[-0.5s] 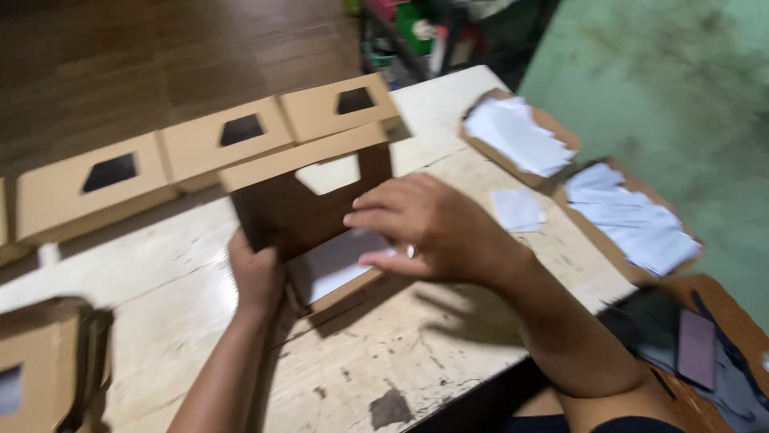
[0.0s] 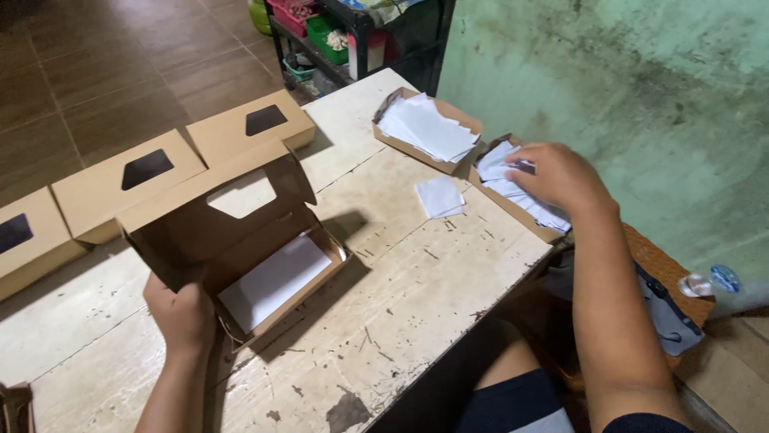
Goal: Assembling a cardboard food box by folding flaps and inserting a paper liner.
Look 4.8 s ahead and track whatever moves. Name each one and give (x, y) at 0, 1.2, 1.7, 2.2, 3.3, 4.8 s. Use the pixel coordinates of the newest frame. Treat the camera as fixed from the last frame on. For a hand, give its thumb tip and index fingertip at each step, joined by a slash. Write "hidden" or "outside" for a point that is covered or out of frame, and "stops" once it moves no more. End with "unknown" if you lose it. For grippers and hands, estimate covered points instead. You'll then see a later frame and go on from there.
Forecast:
brown cardboard food box with window lid: (246, 253) (258, 252) (272, 233) (260, 242) (265, 219) (295, 215)
small white paper slip: hidden (307, 243) (293, 245) (280, 247) hidden hidden
left hand: (197, 290)/(197, 275) (206, 289)/(207, 252) (221, 248)/(207, 241) (181, 259)/(169, 245) (246, 273)/(189, 210) (250, 269)/(223, 222)
right hand: (516, 175)/(507, 163) (322, 245)/(322, 240) (273, 304)/(285, 299) (320, 269)/(336, 248) (325, 238)/(306, 184) (295, 271)/(260, 219)

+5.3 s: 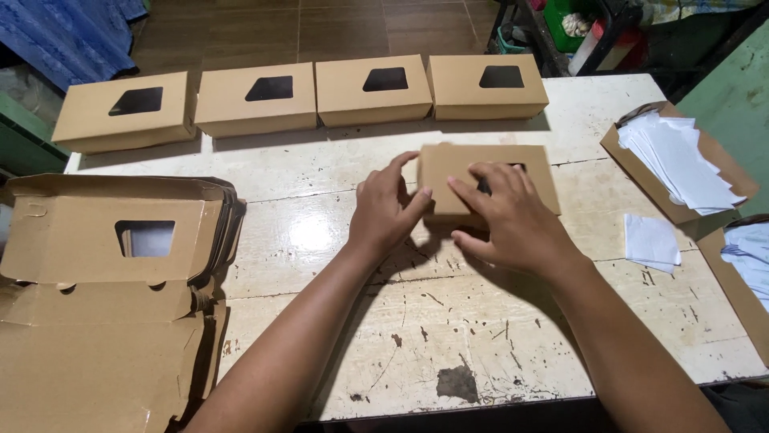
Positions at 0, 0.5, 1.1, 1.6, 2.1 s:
brown cardboard food box with window lid: (487, 185) (470, 191) (456, 198) (460, 225) (513, 168)
left hand: (428, 193)/(418, 157) (421, 180)/(404, 131) (399, 194)/(412, 164) (422, 194)/(435, 173) (401, 172)/(420, 183)
right hand: (458, 241)/(452, 187) (494, 168)/(516, 126) (493, 175)/(500, 157) (467, 284)/(452, 193) (506, 235)/(492, 123)

